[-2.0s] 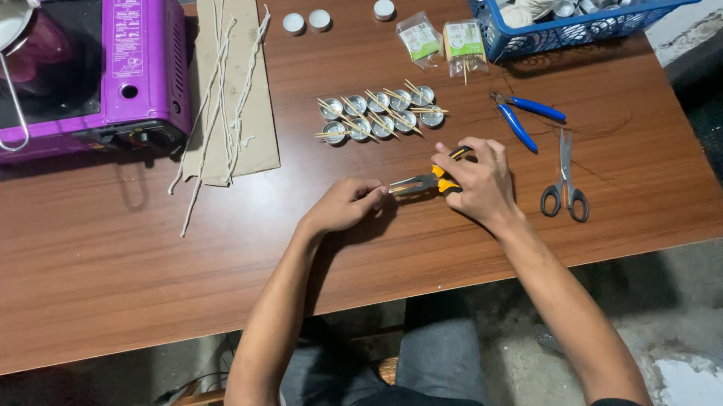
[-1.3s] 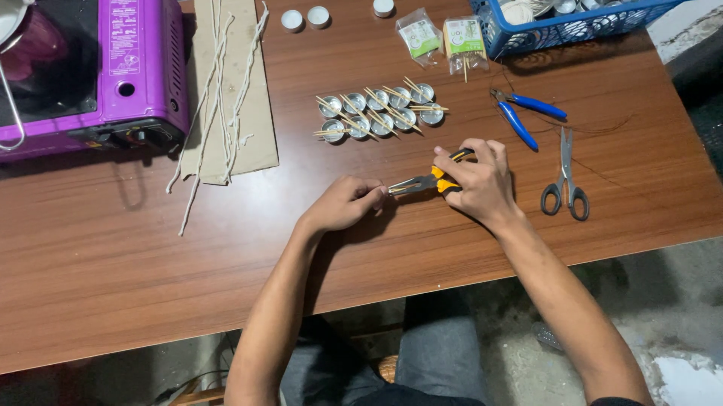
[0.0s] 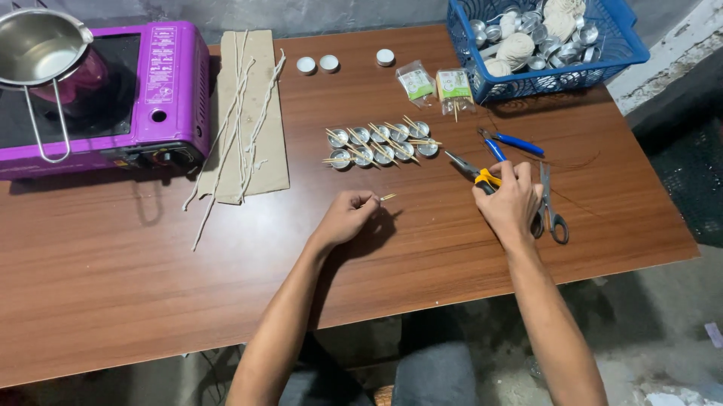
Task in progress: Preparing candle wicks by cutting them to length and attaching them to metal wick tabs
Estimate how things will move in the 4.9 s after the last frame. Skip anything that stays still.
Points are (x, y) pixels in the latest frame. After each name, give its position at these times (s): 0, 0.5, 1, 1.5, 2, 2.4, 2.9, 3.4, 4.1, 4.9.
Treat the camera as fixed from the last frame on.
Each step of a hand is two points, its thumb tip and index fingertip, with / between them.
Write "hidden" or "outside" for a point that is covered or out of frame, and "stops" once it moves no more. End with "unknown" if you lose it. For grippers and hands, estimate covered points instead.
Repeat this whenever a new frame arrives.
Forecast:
toothpick holder with wick: (385, 197) (385, 200) (388, 203) (390, 206) (392, 211) (394, 210) (396, 204) (395, 204) (392, 200) (391, 198)
left hand: (378, 204)/(375, 219) (380, 207)/(376, 222) (378, 204)/(371, 220) (380, 210)/(373, 225) (388, 213)/(384, 230) (385, 208)/(382, 229) (384, 204)/(378, 221) stops
right hand: (480, 188)/(497, 174) (487, 191)/(497, 173) (483, 193)/(498, 173) (477, 172)/(496, 164) (398, 214)/(398, 209) (401, 212)/(401, 208) (403, 210)/(405, 201) (552, 64)/(550, 67) (561, 59)/(543, 60) (559, 48)/(558, 51)

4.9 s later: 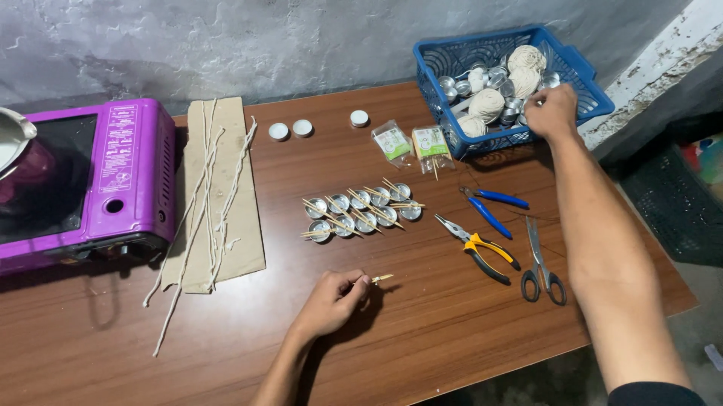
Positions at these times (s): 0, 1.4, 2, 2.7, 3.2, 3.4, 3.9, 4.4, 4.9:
toothpick holder with wick: (380, 279) (379, 270) (386, 276) (389, 267) (418, 229) stops
left hand: (370, 277)/(363, 303) (367, 271)/(364, 292) (376, 280)/(374, 300) (369, 265)/(366, 295) (365, 260)/(362, 294) (369, 264)/(361, 296) stops
right hand: (531, 101)/(529, 103) (424, 247)/(427, 215) (391, 279)/(391, 272) (405, 268)/(403, 264) (436, 238)/(435, 229) (437, 236)/(436, 226) (434, 236)/(435, 226) (424, 247)/(434, 226) (422, 243)/(432, 227)

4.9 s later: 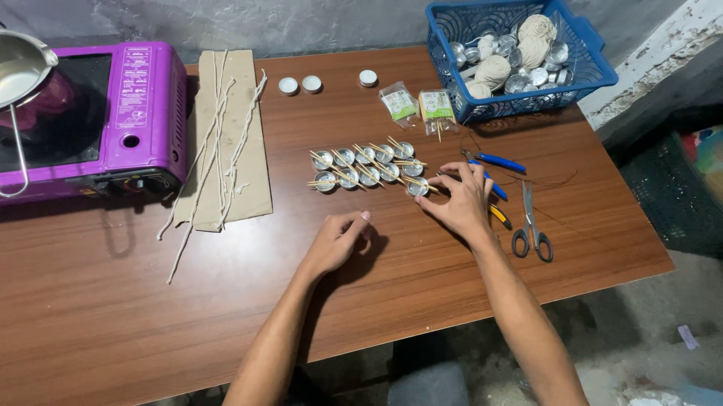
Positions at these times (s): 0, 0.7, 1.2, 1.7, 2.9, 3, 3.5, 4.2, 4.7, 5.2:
black-handled scissors: (529, 220) (529, 220) (529, 220) (529, 220) (529, 220) (529, 220) (529, 220) (529, 220) (529, 220) (526, 206)
left hand: (370, 213)/(369, 241) (371, 215)/(372, 241) (372, 214)/(371, 241) (371, 215)/(371, 241) (362, 214)/(360, 238) (350, 213)/(347, 235) (234, 206)/(225, 198) (223, 206)/(220, 206) (263, 204)/(263, 201) (286, 213)/(277, 202)
right hand: (419, 200)/(429, 185) (434, 197)/(439, 188) (434, 193)/(437, 190) (431, 194)/(435, 189) (435, 195)/(451, 179) (452, 196)/(466, 182) (465, 213)/(478, 196) (465, 214)/(479, 196) (464, 209)/(479, 194) (506, 207)/(510, 203)

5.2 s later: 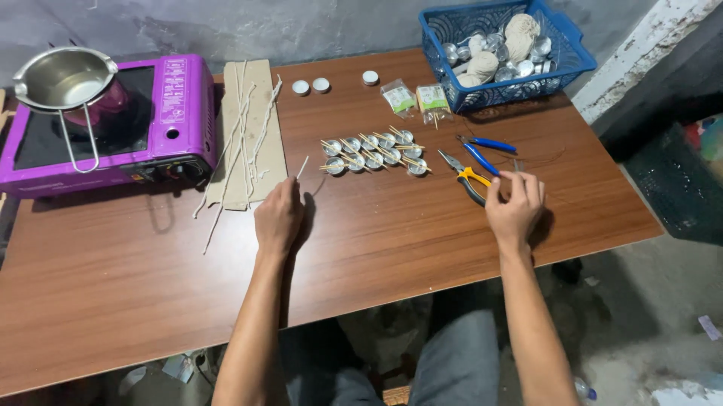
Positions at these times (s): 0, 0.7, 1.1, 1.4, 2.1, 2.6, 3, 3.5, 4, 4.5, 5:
black-handled scissors: (519, 180) (540, 208) (544, 219) (517, 222) (389, 239) (382, 238) (381, 237) (380, 236) (385, 238) stops
short length of white wick: (299, 173) (301, 179) (305, 184) (349, 196) (360, 210) (363, 213) (364, 214) (364, 213) (368, 218) stops
left hand: (304, 192)/(296, 183) (298, 198)/(293, 196) (299, 195)/(298, 195) (341, 205)/(342, 209) (352, 214)/(352, 223) (356, 219)/(356, 224) (357, 221)/(356, 225) (357, 219)/(356, 224) (362, 225)/(360, 226) (368, 228)/(364, 226) (371, 232)/(366, 223)
right hand: (499, 180)/(501, 175) (531, 230)/(555, 225) (543, 241)/(556, 244) (528, 254)/(517, 251) (389, 268)/(402, 265) (387, 268)/(393, 263) (388, 268)/(394, 262) (388, 268)/(394, 262) (392, 267)/(397, 271) (391, 261)/(398, 275) (392, 252)/(397, 270)

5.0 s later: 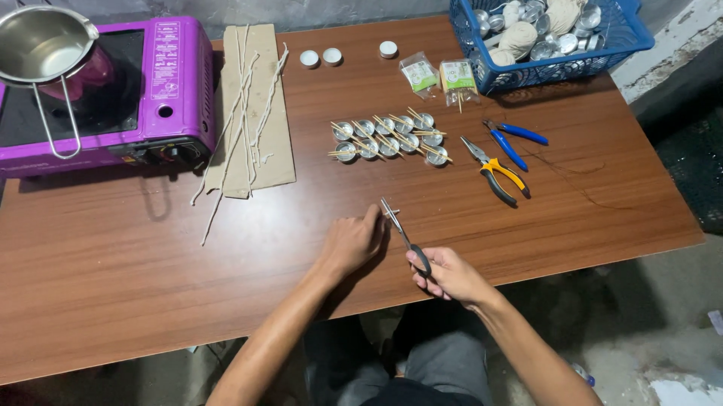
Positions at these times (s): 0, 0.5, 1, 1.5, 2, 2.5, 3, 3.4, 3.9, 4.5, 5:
black-handled scissors: (402, 231) (403, 230) (403, 227) (412, 212) (423, 210) (432, 201) (420, 196) (420, 196) (428, 203) (494, 222) (504, 205)
short length of white wick: (386, 215) (385, 212) (382, 208) (366, 193) hidden hidden hidden hidden hidden hidden hidden
tiny white wick piece: hidden hidden hidden (400, 195) (400, 195) (400, 195) (410, 185) (409, 182) (393, 193) stops
left hand: (384, 230)/(379, 220) (384, 222)/(376, 218) (382, 216)/(373, 214) (363, 201)/(361, 200) (278, 175)/(274, 178) (264, 173)/(267, 172) (280, 173)/(276, 175) (279, 173)/(276, 177) (277, 174)/(274, 178) (285, 177)/(280, 180) (285, 177)/(278, 174)
right hand: (407, 254)/(411, 272) (414, 242)/(412, 269) (414, 239)/(414, 262) (446, 214)/(420, 251) (435, 240)/(454, 228) (450, 228)/(462, 208) (414, 186)/(411, 175) (415, 182)/(414, 179) (424, 224)/(437, 193) (489, 240)/(501, 223) (510, 211)/(517, 207)

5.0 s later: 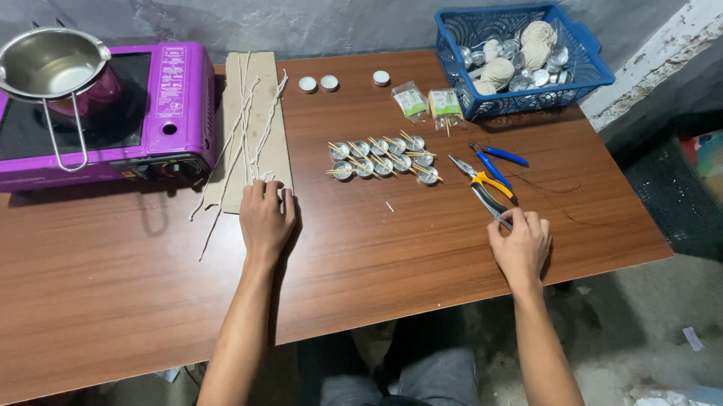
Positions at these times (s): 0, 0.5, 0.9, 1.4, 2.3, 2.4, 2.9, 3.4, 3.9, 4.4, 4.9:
yellow and black needle-nose pliers: (479, 178) (485, 172) (496, 173) stops
black-handled scissors: (496, 214) (490, 199) (517, 215) stops
wooden toothpick: (447, 127) (447, 127) (447, 127) (447, 127) (450, 129) (450, 129) (446, 130) (457, 137) (369, 216) (362, 205) (363, 207)
left hand: (286, 191)/(280, 188) (291, 192)/(284, 190) (295, 194)/(287, 194) (296, 195)/(290, 198) (292, 196)/(286, 200) (292, 196)/(286, 199) (291, 195)/(286, 199) (291, 193)/(285, 194) (354, 206)/(355, 190) (350, 205)/(355, 201) (355, 212)/(363, 204)
right hand: (499, 225)/(505, 221) (485, 197)/(487, 196) (454, 148)/(447, 133) (446, 147)/(451, 128) (444, 137)/(449, 134) (448, 137)/(450, 137) (454, 136)/(454, 140) (457, 145)/(471, 141) (382, 219)/(385, 215) (369, 207)/(369, 203) (372, 207)/(369, 204)

